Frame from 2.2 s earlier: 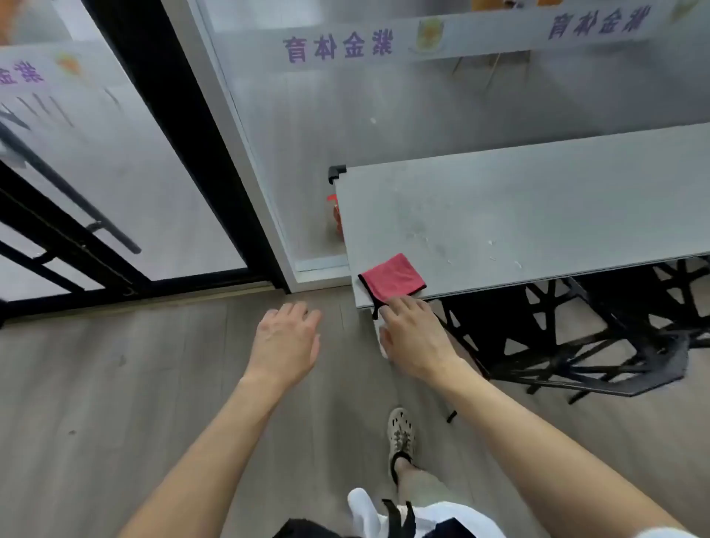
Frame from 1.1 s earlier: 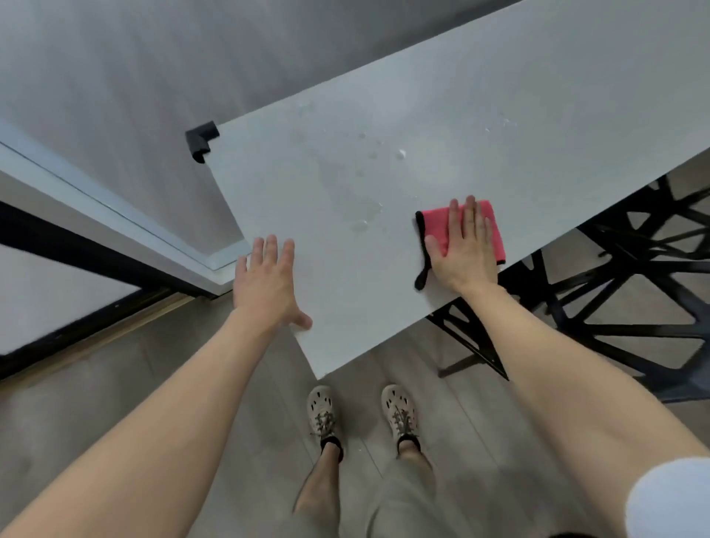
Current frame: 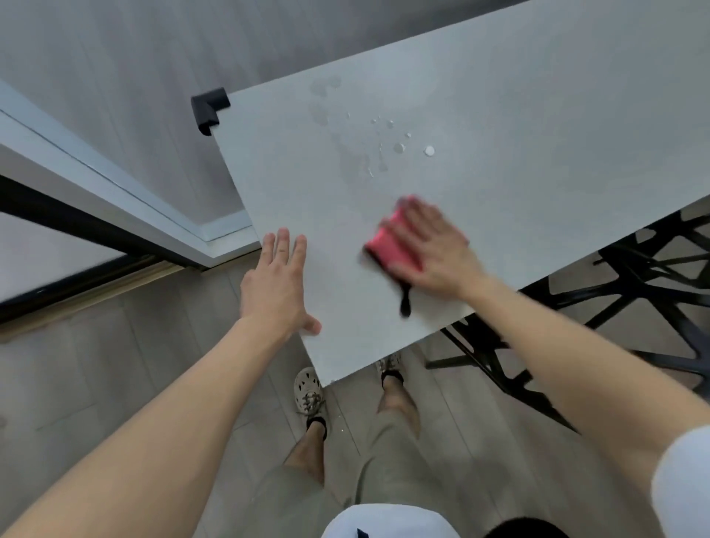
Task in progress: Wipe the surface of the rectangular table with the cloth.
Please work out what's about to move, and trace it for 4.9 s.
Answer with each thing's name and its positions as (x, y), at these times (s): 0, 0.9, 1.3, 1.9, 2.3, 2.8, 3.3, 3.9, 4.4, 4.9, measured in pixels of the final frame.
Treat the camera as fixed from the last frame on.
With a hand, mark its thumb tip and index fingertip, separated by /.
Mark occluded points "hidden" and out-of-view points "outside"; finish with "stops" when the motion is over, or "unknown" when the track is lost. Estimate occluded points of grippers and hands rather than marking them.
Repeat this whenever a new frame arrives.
pink cloth with black trim: (413, 241) (426, 157) (442, 212) (337, 273) (310, 238) (442, 282) (414, 269) (388, 217) (343, 208) (323, 176)
left hand: (324, 326)/(298, 224) (321, 328)/(289, 226) (325, 326)/(292, 225) (260, 238)/(274, 193) (258, 229)/(274, 191) (279, 249)/(274, 192) (319, 304)/(297, 208) (322, 301)/(284, 204) (325, 297)/(283, 203) (312, 257)/(283, 197)
right hand: (388, 260)/(389, 213) (393, 166)/(413, 129) (414, 232)/(417, 185) (314, 274)/(341, 238) (289, 225)/(330, 203) (415, 268)/(453, 248) (383, 282)/(388, 237) (367, 243)/(351, 204) (331, 235)/(310, 199) (313, 208)/(291, 176)

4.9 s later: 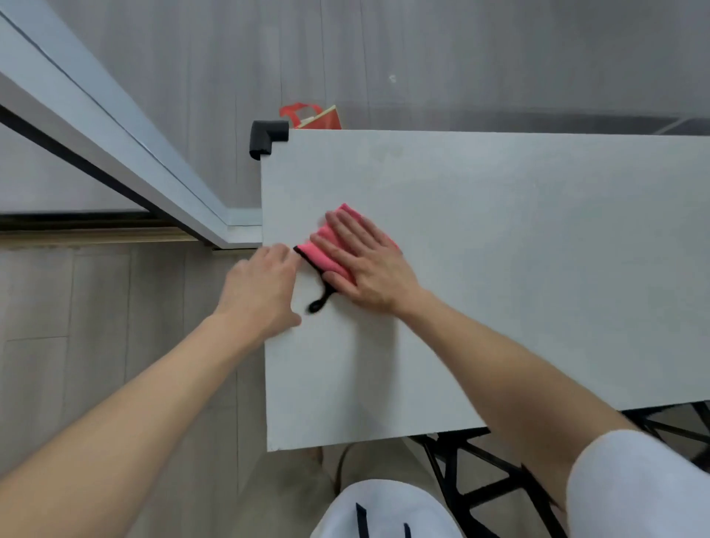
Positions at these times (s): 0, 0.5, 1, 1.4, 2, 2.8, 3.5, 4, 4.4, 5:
pink cloth with black trim: (346, 247) (326, 169) (316, 152) (445, 170) (378, 212) (324, 153) (299, 233) (303, 271) (288, 214) (294, 257)
left hand: (307, 319)/(302, 249) (303, 306)/(287, 206) (305, 308)/(288, 209) (306, 303)/(289, 205) (302, 278)/(290, 208) (258, 154)/(286, 134) (256, 152)/(285, 131) (254, 150)/(279, 136) (257, 149)/(275, 138) (240, 208)/(287, 205)
right hand: (327, 268)/(318, 230) (297, 183)/(302, 145) (292, 156)/(308, 120) (420, 152)/(456, 137) (351, 212)/(371, 176) (295, 138)/(316, 120) (273, 229)/(292, 196) (277, 263)/(302, 233) (262, 203)/(289, 178) (274, 235)/(312, 224)

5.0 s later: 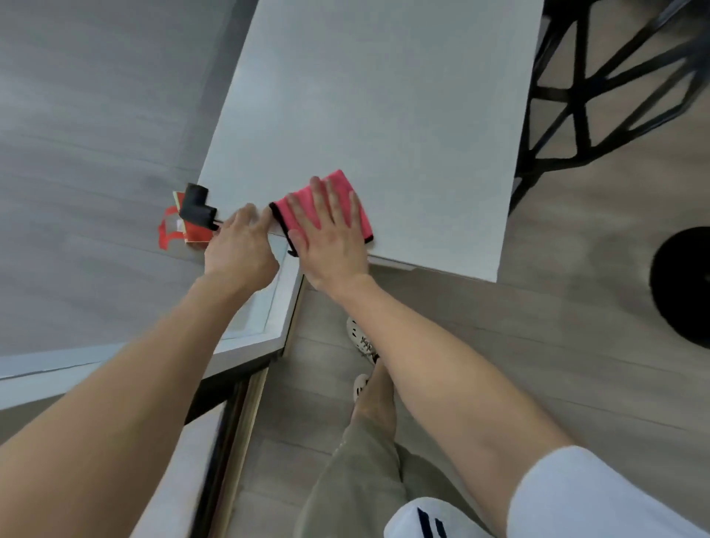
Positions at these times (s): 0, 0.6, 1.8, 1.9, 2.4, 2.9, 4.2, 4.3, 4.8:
pink cloth with black trim: (322, 214) (408, 231) (437, 155) (437, 153) (479, 11) outside outside (369, 16) outside
left hand: (258, 255)/(268, 214) (330, 228)/(303, 181) (400, 201)/(359, 116) (399, 201)/(359, 117) (444, 139)/(368, 77) (445, 140)/(367, 77) (356, 120)/(271, 60) stops
right hand: (295, 225)/(295, 188) (380, 245)/(380, 205) (412, 179)/(397, 149) (413, 165)/(408, 124) (461, 1)/outside (468, 14)/outside outside (349, 23)/outside outside

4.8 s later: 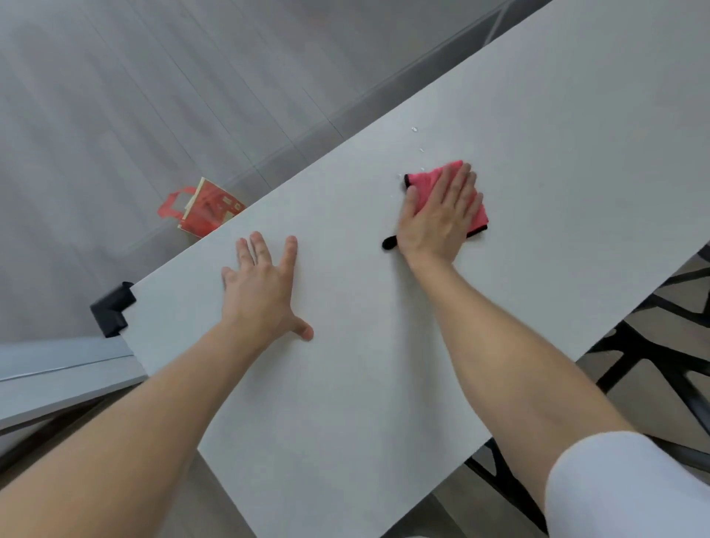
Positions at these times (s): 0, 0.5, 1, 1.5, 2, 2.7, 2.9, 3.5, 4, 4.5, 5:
pink cloth with black trim: (445, 202) (429, 142) (444, 130) (453, 134) (517, 175) (552, 244) (571, 303) (595, 302) (573, 316) (553, 320) (558, 307)
left hand: (320, 338)/(289, 226) (320, 336)/(272, 228) (319, 335)/(271, 230) (316, 336)/(269, 230) (314, 335)/(279, 232) (478, 360)/(459, 249) (478, 359)/(461, 250) (482, 362)/(460, 249) (517, 369)/(499, 307) (526, 384)/(493, 309) (524, 382)/(491, 302)
right hand: (416, 185)/(458, 164) (398, 131)/(432, 105) (412, 121)/(445, 95) (425, 129)/(455, 98) (487, 170)/(517, 136) (522, 238)/(554, 207) (538, 320)/(545, 271) (559, 316)/(565, 265) (542, 334)/(543, 285) (532, 338)/(527, 288) (532, 321)/(554, 271)

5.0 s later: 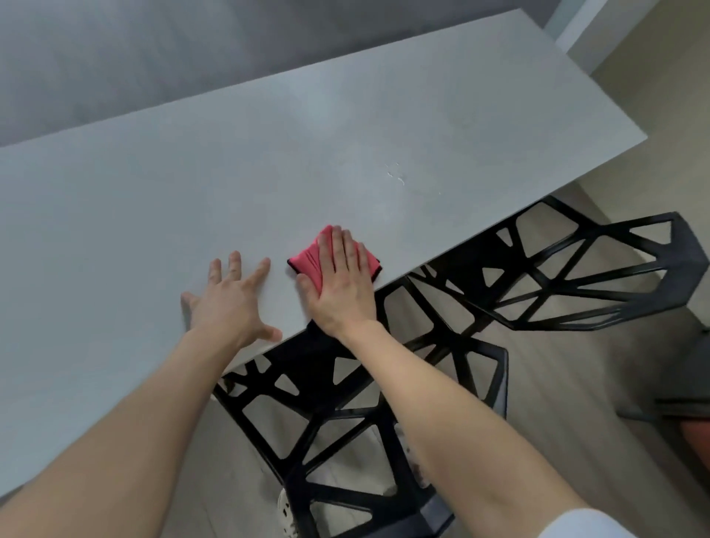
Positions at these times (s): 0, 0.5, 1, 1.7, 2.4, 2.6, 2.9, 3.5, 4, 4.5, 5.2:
pink cloth with black trim: (334, 265) (442, 186) (416, 181) (390, 157) (385, 178) (385, 122) (393, 164) (420, 163) (394, 200) (372, 224) (407, 204)
left hand: (289, 332)/(265, 247) (348, 231)/(318, 210) (340, 220)/(316, 202) (334, 223)/(316, 202) (334, 223)/(316, 200) (335, 223)/(317, 201) (334, 225)/(317, 202) (333, 226)/(319, 201) (272, 253)/(245, 236) stops
right hand: (303, 271)/(333, 231) (422, 199)/(427, 159) (398, 192)/(386, 158) (364, 165)/(366, 134) (378, 163)/(387, 159) (387, 124)/(388, 119) (385, 152)/(386, 156) (400, 161)/(393, 137) (370, 204)/(354, 179) (351, 239)/(327, 213) (383, 203)/(382, 176)

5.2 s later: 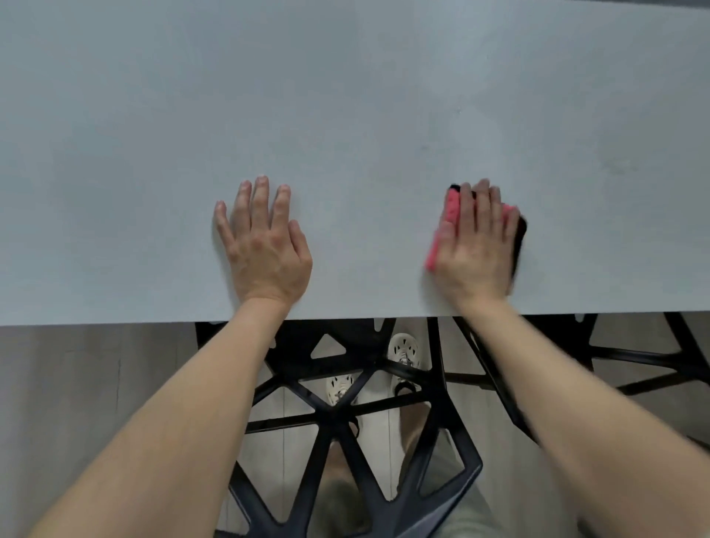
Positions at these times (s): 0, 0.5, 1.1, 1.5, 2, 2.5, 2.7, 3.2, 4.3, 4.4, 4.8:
pink cloth with black trim: (476, 235) (509, 190) (540, 99) (446, 68) (396, 36) (406, 35) (501, 37) (461, 59) (623, 233) (647, 229) (626, 245)
left hand: (288, 219)/(277, 183) (288, 219)/(274, 185) (401, 131)/(379, 96) (397, 134)/(378, 97) (395, 133)/(376, 97) (395, 134)/(376, 98) (394, 133)/(376, 96) (395, 134)/(377, 97) (408, 142)/(392, 127) (431, 160)/(421, 145) (516, 203)/(503, 174)
right hand: (447, 220)/(466, 185) (483, 175)/(491, 139) (515, 81)/(528, 49) (418, 55)/(415, 18) (367, 21)/outside (378, 19)/outside (475, 20)/outside (436, 49)/(430, 17) (589, 218)/(612, 183) (623, 208)/(652, 178) (605, 232)/(612, 194)

